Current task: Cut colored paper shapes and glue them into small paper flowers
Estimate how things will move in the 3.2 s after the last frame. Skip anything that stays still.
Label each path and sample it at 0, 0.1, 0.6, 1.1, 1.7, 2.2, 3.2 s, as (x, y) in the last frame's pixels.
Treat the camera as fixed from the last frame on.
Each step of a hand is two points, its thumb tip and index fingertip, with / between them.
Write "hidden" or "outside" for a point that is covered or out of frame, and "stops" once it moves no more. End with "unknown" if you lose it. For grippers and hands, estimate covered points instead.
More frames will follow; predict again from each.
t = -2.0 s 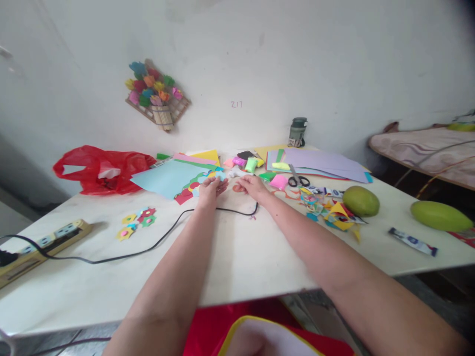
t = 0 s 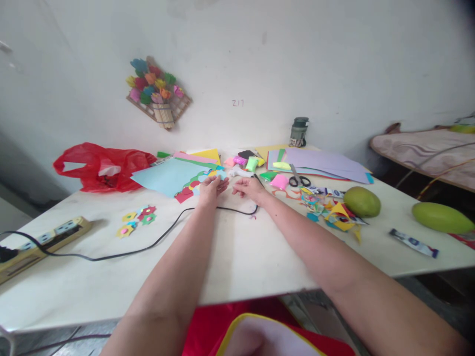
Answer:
right hand: (232, 186)/(234, 188) (233, 184)/(234, 188) (232, 185)/(232, 184) (233, 187)/(233, 186) (232, 194)/(233, 194) (232, 190)/(233, 197) (248, 171)/(245, 173)

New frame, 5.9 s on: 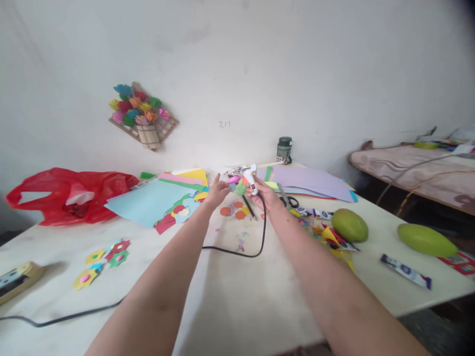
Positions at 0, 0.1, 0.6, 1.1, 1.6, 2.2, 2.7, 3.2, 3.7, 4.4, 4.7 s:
white hot glue gun: (249, 176) (249, 175) (259, 175) (255, 174) (256, 174) (252, 173) (252, 172) (250, 171) (268, 162) (262, 155) (263, 156)
magenta clay packet: (233, 180) (233, 180) (233, 180) (233, 180) (233, 180) (239, 176) (238, 175) (236, 178) (245, 181) hidden hidden
right hand: (252, 184)/(250, 174) (253, 183)/(251, 174) (261, 181)/(261, 173) (258, 182)/(258, 172) (258, 182)/(258, 171) (255, 182)/(255, 173) (255, 181)/(256, 171) (254, 179)/(256, 169) (267, 171)/(271, 160) (262, 166)/(268, 154) (260, 167)/(266, 156)

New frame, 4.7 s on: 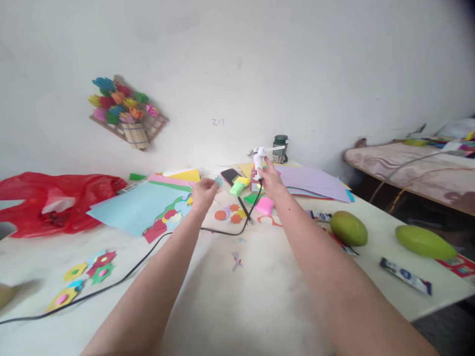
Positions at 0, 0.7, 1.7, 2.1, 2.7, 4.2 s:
white hot glue gun: (259, 156) (235, 193) (222, 192) (231, 196) (229, 205) (229, 206)
light blue paper flower: (218, 182) (215, 214) (205, 211) (194, 211) (198, 214) (200, 215)
left hand: (219, 185)/(217, 185) (215, 219)/(209, 218) (205, 216)/(203, 218) (197, 215)/(193, 217) (199, 218)/(193, 219) (201, 220)/(193, 220)
right hand: (256, 169)/(262, 156) (221, 207)/(229, 205) (210, 206)/(216, 202) (220, 205)/(224, 206) (222, 219)/(228, 222) (220, 220)/(232, 223)

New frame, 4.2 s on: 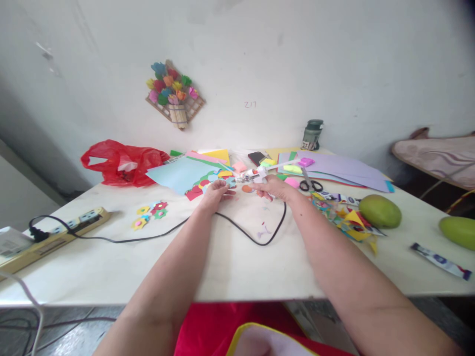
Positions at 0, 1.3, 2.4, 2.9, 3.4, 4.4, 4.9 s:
white hot glue gun: (258, 176) (257, 175) (259, 174) (261, 173) (261, 169) (243, 166) (245, 153)
light blue paper flower: (231, 182) (231, 182) (231, 182) (229, 181) (219, 176) (222, 171) (216, 162)
left hand: (232, 185)/(225, 186) (232, 185)/(226, 186) (232, 186)/(226, 186) (230, 185)/(224, 184) (220, 179)/(216, 181) (221, 177)/(219, 178) (216, 166)/(214, 167)
right hand: (249, 186)/(258, 191) (249, 187)/(260, 191) (250, 185)/(259, 190) (252, 184)/(263, 190) (257, 179)/(262, 177) (249, 177)/(253, 159) (240, 165)/(239, 164)

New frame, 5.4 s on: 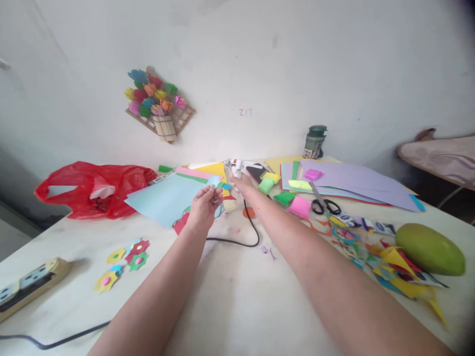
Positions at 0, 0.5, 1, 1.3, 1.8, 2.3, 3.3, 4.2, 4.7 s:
white hot glue gun: (244, 169) (243, 165) (241, 170) (240, 174) (239, 200) (239, 204) (239, 220) stops
light blue paper flower: (214, 182) (217, 184) (216, 188) (214, 190) (214, 193) (217, 198) (219, 211) (228, 215) (232, 218)
left hand: (214, 187)/(212, 188) (217, 189)/(214, 190) (218, 194)/(214, 196) (216, 196)/(212, 198) (216, 200)/(211, 202) (219, 204)/(213, 206) (218, 218)/(213, 217) (228, 224)/(220, 222) (232, 226)/(225, 224)

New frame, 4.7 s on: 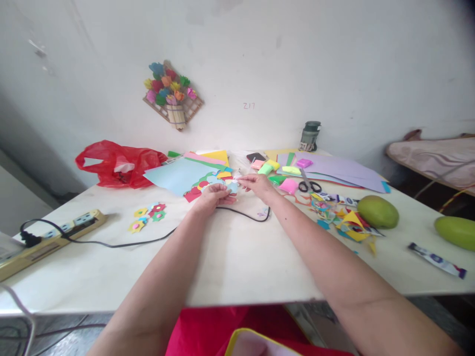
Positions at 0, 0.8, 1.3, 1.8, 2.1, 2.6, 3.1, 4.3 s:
right hand: (239, 182)/(237, 181) (236, 184)/(237, 183) (243, 173)/(243, 180) (239, 178)/(243, 182) (243, 173)/(246, 182) (241, 179)/(243, 179) (239, 181)/(242, 180) (237, 183)/(237, 184)

